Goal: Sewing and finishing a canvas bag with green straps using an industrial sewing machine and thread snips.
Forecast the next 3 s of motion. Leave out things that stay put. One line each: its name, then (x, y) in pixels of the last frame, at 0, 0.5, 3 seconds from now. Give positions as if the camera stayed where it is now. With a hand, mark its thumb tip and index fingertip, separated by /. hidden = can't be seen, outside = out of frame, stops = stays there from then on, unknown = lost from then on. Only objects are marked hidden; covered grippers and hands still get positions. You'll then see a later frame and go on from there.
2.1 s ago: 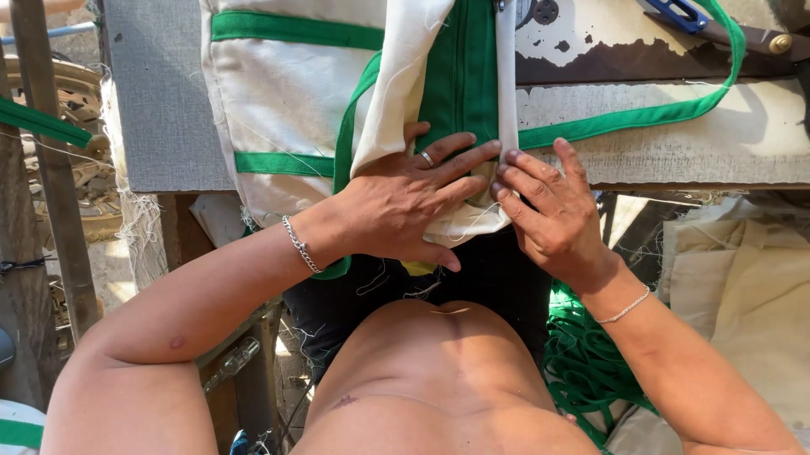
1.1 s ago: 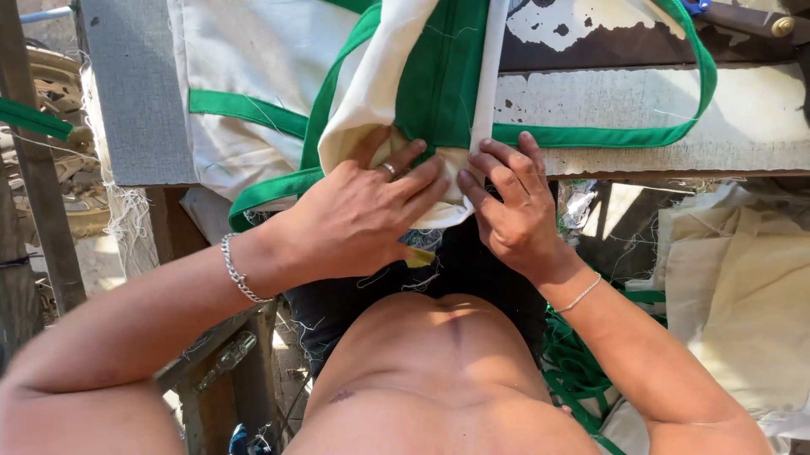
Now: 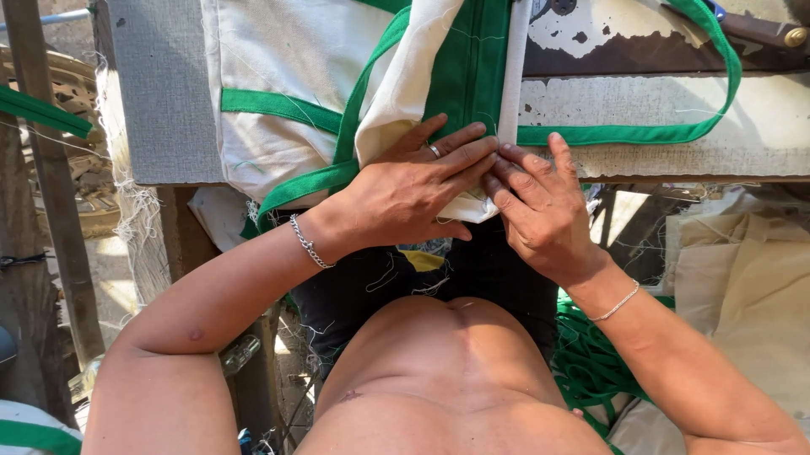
cream canvas bag with green straps: (373, 95) (386, 75) (406, 51)
left hand: (467, 236)/(497, 156) (476, 246)/(503, 161) (306, 10)/(263, 62)
right hand: (500, 192)/(483, 176) (522, 189)/(494, 173) (492, 147)/(498, 129)

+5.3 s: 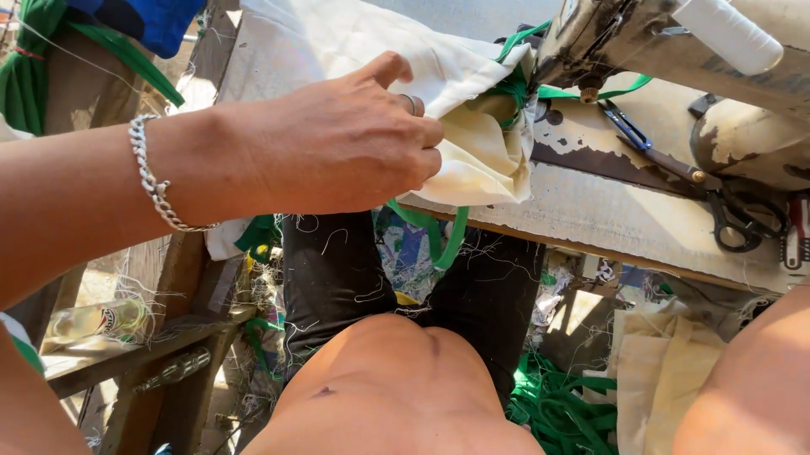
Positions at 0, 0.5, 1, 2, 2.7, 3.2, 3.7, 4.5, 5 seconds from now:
cream canvas bag with green straps: (411, 95) (424, 96) (434, 100) (418, 99) (424, 130) (422, 123) (424, 134) (409, 137) (413, 152)
left hand: (402, 161)/(390, 172) (360, 171)/(397, 167) (393, 174)/(355, 175) (337, 257)/(321, 238) (477, 202)/(477, 191) (501, 163)/(482, 179) (492, 199)/(494, 191) (519, 199)/(479, 204) (468, 191)/(500, 167)

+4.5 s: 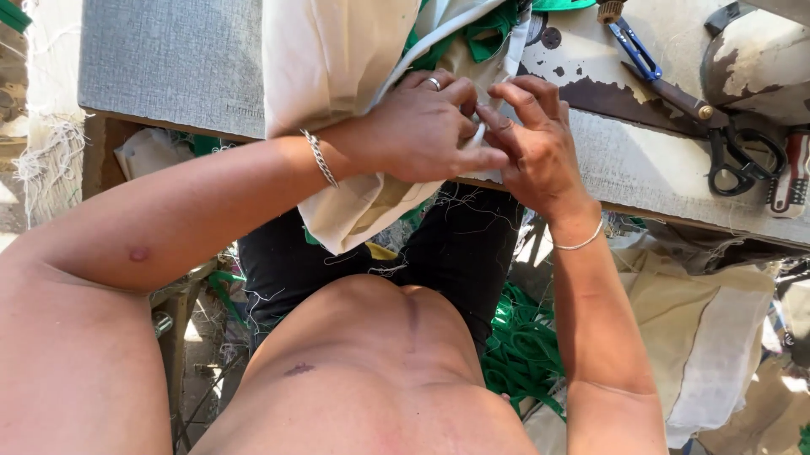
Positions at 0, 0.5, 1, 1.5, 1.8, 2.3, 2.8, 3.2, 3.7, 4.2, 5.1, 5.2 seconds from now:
cream canvas bag with green straps: (367, 76) (373, 96) (375, 97) (386, 84) (389, 69) (393, 62) (388, 70) (385, 69) (390, 59) (407, 84) (388, 73) (383, 71)
left hand: (507, 159)/(456, 158) (444, 145)/(484, 116) (446, 163)/(462, 134) (490, 130)/(502, 78) (485, 136)/(505, 69) (483, 145)/(502, 99) (486, 109)/(521, 71) (478, 140)/(498, 84) (486, 141)/(521, 53) (483, 12)/(477, 21) (476, 119)/(492, 102) (475, 119)/(495, 103)
right hand: (490, 125)/(470, 102) (486, 122)/(483, 100) (471, 139)/(456, 119) (502, 147)/(486, 132) (491, 147)/(481, 133) (497, 145)/(485, 134) (498, 140)/(487, 130) (490, 151)/(483, 138) (504, 144)/(492, 132) (498, 143)/(488, 137) (485, 146)/(482, 131) (489, 145)/(484, 131)

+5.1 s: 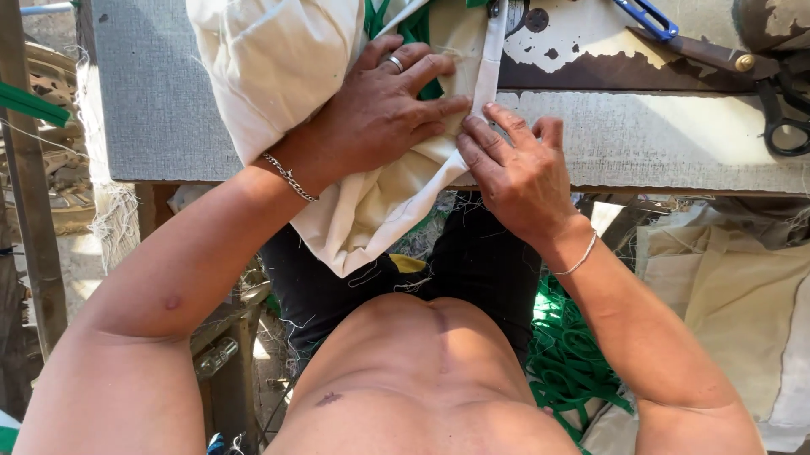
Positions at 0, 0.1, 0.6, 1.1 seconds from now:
cream canvas bag with green straps: (348, 95) (343, 94) (344, 63) (345, 43)
left hand: (451, 121)/(464, 100) (450, 121)/(468, 101) (454, 136)/(481, 101) (465, 83)/(494, 50)
right hand: (462, 149)/(456, 134) (467, 147)/(458, 134) (499, 137)/(475, 131) (483, 110)/(475, 97)

